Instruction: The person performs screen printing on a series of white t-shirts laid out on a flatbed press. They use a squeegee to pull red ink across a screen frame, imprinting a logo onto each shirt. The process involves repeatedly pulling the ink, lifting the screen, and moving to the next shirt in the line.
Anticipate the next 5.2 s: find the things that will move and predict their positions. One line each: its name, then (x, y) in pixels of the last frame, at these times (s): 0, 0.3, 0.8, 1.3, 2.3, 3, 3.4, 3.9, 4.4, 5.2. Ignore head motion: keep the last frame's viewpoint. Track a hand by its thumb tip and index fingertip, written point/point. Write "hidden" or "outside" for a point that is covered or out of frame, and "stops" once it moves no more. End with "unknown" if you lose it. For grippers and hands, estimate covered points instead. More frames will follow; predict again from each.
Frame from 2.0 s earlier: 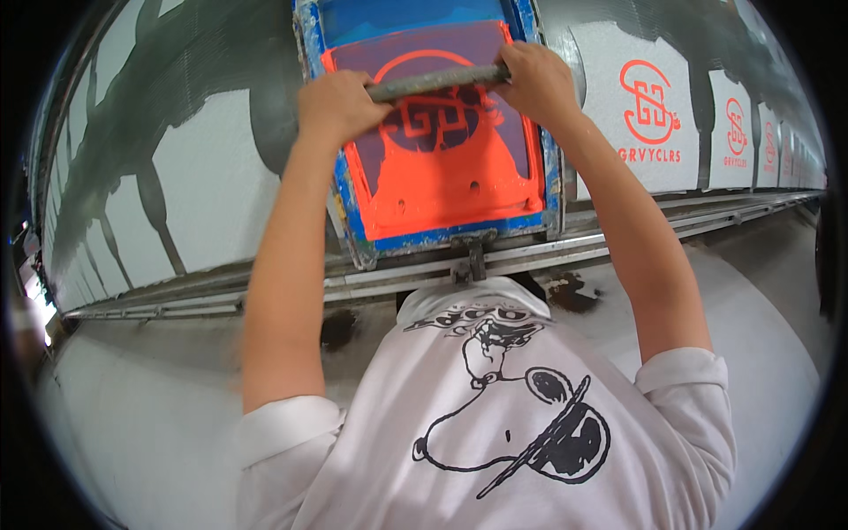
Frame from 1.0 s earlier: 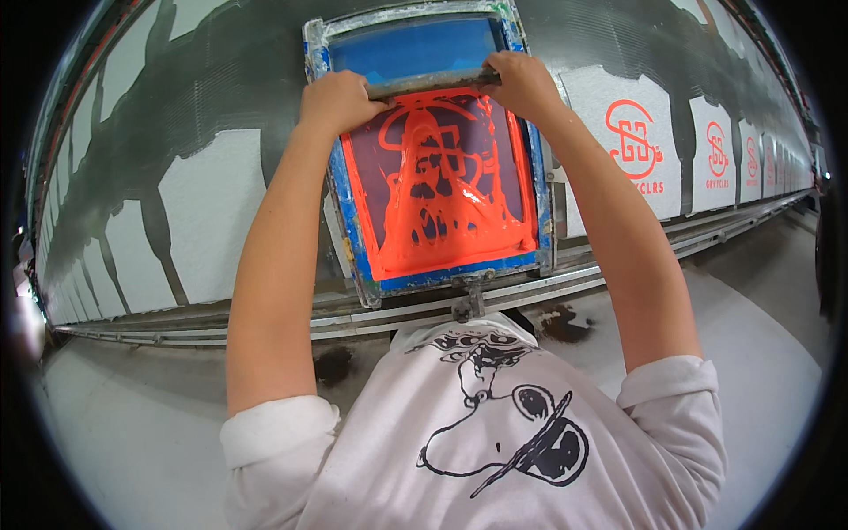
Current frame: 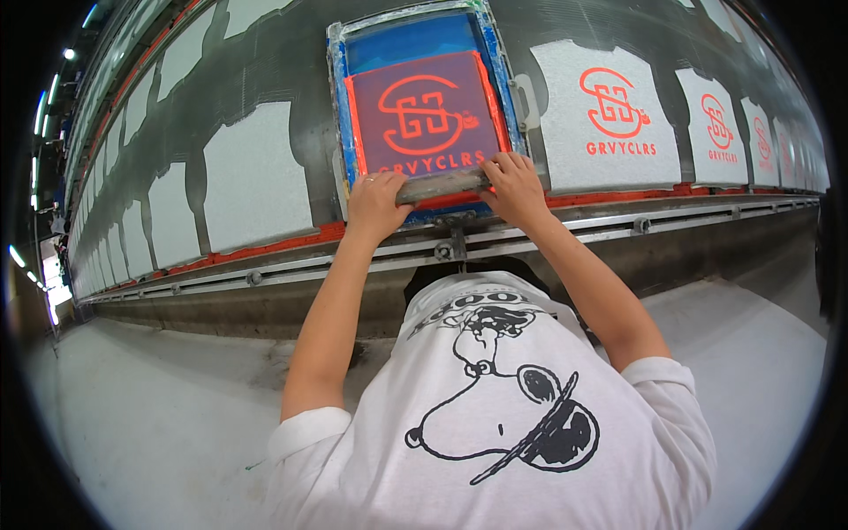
ink-stained squeegee: (443, 187) (451, 201) (444, 166) (427, 69) (446, 203) (283, 232) (255, 194) (251, 124) (252, 141) (250, 158)
blue screen printing frame: (424, 103) (424, 103) (424, 103) (440, 112) (424, 100) (265, 153) (262, 158) (250, 163) stops
left hand: (406, 202)/(404, 179) (416, 220)/(414, 201) (430, 175)/(407, 169) (418, 78)/(396, 73) (435, 230)/(448, 200) (278, 248)/(279, 223) (246, 204)/(249, 192) (235, 143)/(236, 134) (238, 160)/(232, 155) (236, 177)/(226, 174)
right hand: (483, 190)/(484, 170) (488, 208)/(489, 192) (479, 140)/(488, 138) (534, 90)/(538, 98) (533, 75)/(535, 81) (350, 106)/(360, 98) (327, 122)/(340, 110) (312, 121)/(331, 107) (273, 132)/(279, 121) (272, 153)/(276, 142)

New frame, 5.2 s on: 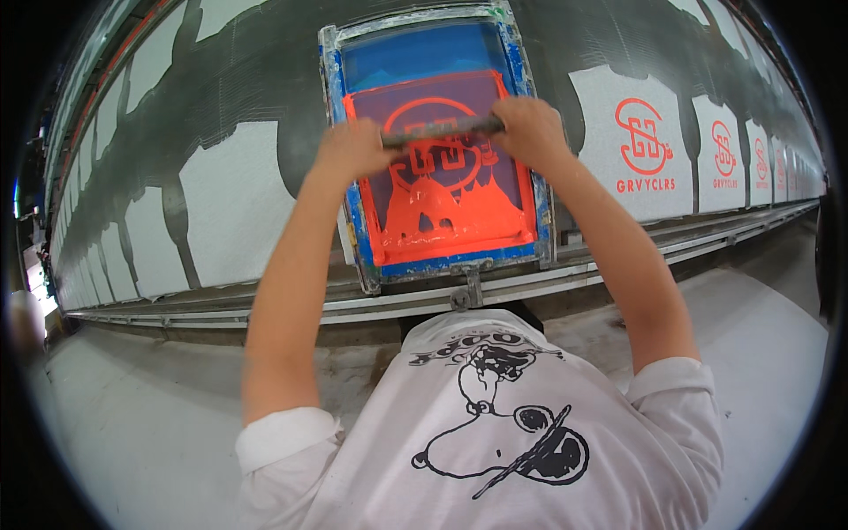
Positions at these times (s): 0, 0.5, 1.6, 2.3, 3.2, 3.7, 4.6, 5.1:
ink-stained squeegee: (441, 131) (432, 94) (431, 84) (452, 232) (455, 216) (455, 144) (445, 144) (432, 243)
blue screen printing frame: (436, 134) (436, 134) (436, 134) (436, 134) (436, 134) (439, 137) (437, 125) (403, 136)
left hand: (408, 154)/(373, 149) (399, 117)/(372, 112) (396, 107)/(368, 103) (410, 251)/(397, 231) (449, 238)/(417, 220) (448, 162)/(411, 149) (428, 165)/(437, 136) (421, 265)/(426, 232)
right hand: (488, 132)/(499, 120) (471, 98)/(489, 83) (473, 84)/(485, 72) (497, 232)/(504, 219) (479, 225)/(490, 210) (549, 110)/(556, 110) (554, 104)/(555, 101) (536, 74)/(540, 69)

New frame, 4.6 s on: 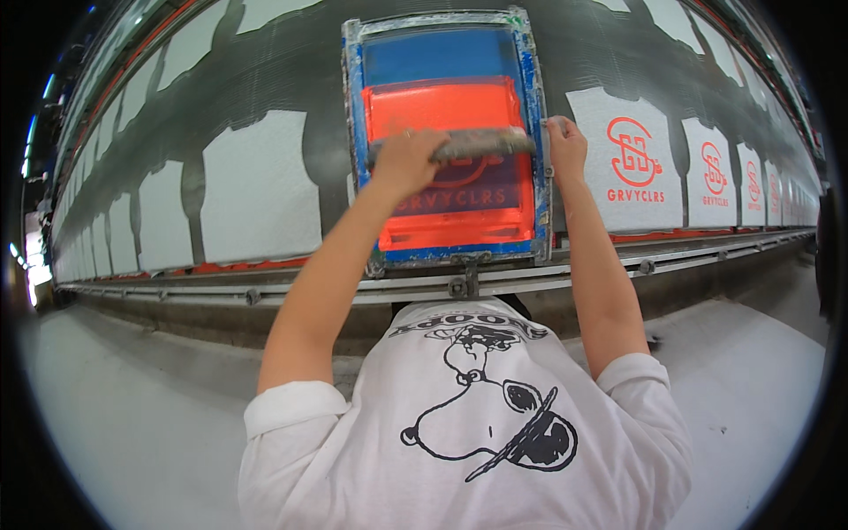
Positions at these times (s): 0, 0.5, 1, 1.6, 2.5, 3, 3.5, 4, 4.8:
ink-stained squeegee: (452, 146) (435, 232) (280, 257) (264, 159) (271, 172) (271, 231) (266, 129) (273, 239) (267, 125)
blue screen printing frame: (445, 134) (416, 134) (269, 171) (281, 171) (266, 176) stops
left hand: (436, 163)/(445, 138) (422, 254)/(430, 221) (276, 271)/(274, 245) (254, 171)/(262, 154) (249, 189)/(246, 178) (251, 248)/(245, 236) (247, 144)/(235, 138) (253, 250)/(246, 238) (247, 143)/(236, 137)
right hand: (549, 119)/(551, 118) (532, 88)/(537, 86) (357, 131)/(372, 124) (350, 147)/(367, 136) (303, 169)/(305, 156) (304, 234)/(302, 222) (294, 126)/(302, 111) (308, 242)/(303, 229) (296, 123)/(303, 108)

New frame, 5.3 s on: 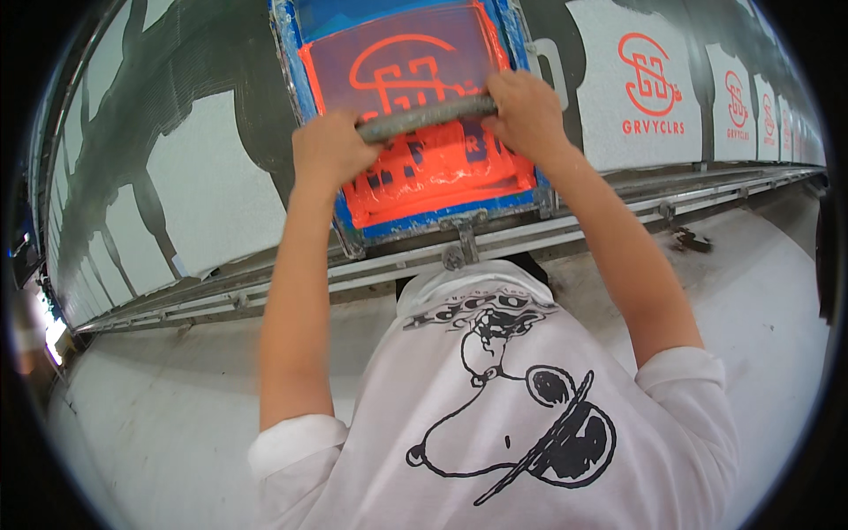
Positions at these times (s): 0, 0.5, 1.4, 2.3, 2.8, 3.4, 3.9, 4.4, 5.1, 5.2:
ink-stained squeegee: (425, 117) (449, 178) (436, 129) (404, 50) (439, 189) (252, 243) (195, 173) (185, 126) (223, 223) (232, 244)
blue screen printing frame: (413, 83) (413, 83) (413, 83) (407, 69) (395, 68) (221, 154) (221, 156) (204, 170) stops
left hand: (388, 143)/(362, 132) (411, 201)/(401, 180) (425, 151)/(385, 135) (384, 72)/(390, 43) (425, 219)/(431, 184) (252, 262)/(242, 235) (190, 188)/(190, 168) (172, 156)/(169, 147) (207, 240)/(199, 225) (216, 260)/(206, 245)
right hand: (486, 116)/(492, 96) (491, 182)/(499, 166) (547, 38)/(561, 37) (545, 38)/(545, 41) (549, 15)/(555, 5) (297, 96)/(306, 79) (275, 116)/(290, 96) (224, 114)/(237, 81) (256, 213)/(245, 204) (266, 237)/(254, 229)

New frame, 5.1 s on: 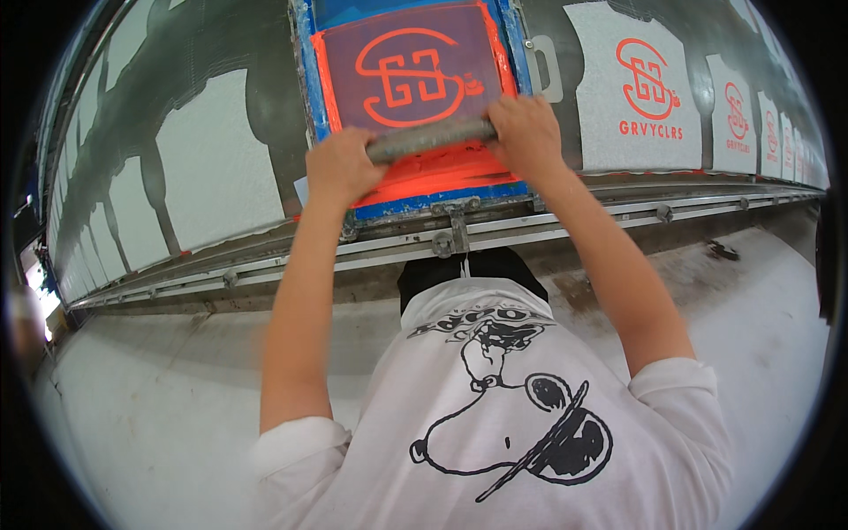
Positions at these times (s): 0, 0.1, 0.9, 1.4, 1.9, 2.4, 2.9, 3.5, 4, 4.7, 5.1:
ink-stained squeegee: (432, 139) (435, 170) (407, 14) (432, 163) (419, 47) (410, 23) (432, 171) (432, 156) (427, 75) (413, 5) (424, 128)
left hand: (386, 160)/(371, 140) (388, 192)/(376, 169) (370, 36)/(343, 32) (390, 180)/(375, 163) (380, 73)/(348, 71) (373, 47)/(348, 43) (389, 188)/(377, 174) (416, 178)/(374, 163) (407, 92)/(360, 89) (398, 19)/(399, 6) (412, 155)/(416, 119)
right hand: (490, 137)/(491, 119) (493, 169)/(493, 151) (459, 16)/outside (488, 162)/(494, 149) (470, 50)/(488, 39) (459, 27)/(477, 14) (489, 173)/(495, 157) (471, 166)/(488, 143) (547, 37)/(559, 42) (545, 44)/(547, 49) (536, 33)/(536, 35)

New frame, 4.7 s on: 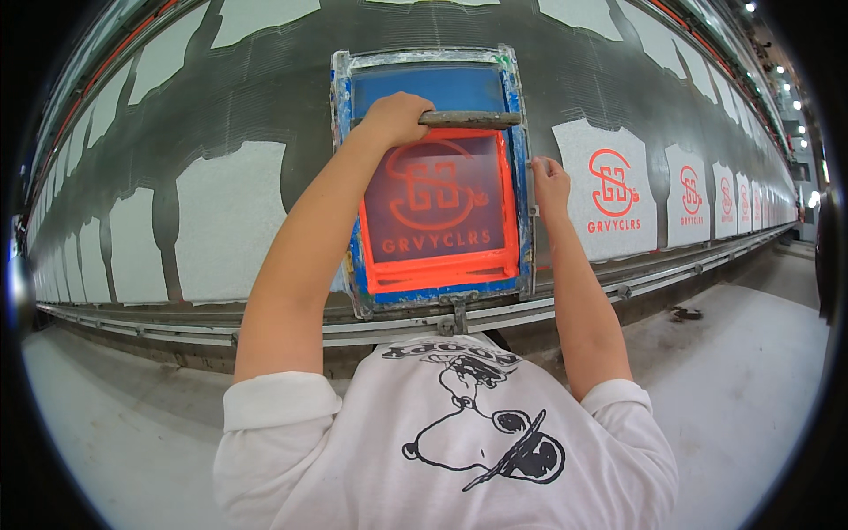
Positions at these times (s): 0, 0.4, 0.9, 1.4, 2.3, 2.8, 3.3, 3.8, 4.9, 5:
ink-stained squeegee: (440, 121) (437, 230) (418, 277) (256, 292) (225, 162) (229, 184) (237, 284) (227, 160) (233, 242) (231, 220)
blue screen printing frame: (435, 170) (427, 169) (398, 174) (238, 204) (229, 207) stops
left hand: (428, 132)/(428, 119) (424, 251)/(432, 221) (406, 300)/(413, 269) (252, 310)/(249, 285) (208, 179)/(208, 166) (211, 201)/(203, 192) (221, 296)/(212, 283) (209, 179)/(198, 173) (214, 259)/(204, 251) (212, 237)/(202, 230)
right hand: (534, 159)/(534, 161) (529, 150)/(527, 150) (516, 123)/(517, 120) (326, 164)/(337, 158) (285, 166)/(306, 152) (256, 181)/(261, 168) (271, 286)/(264, 276) (252, 157)/(258, 142) (258, 249)/(262, 237) (256, 225)/(262, 213)

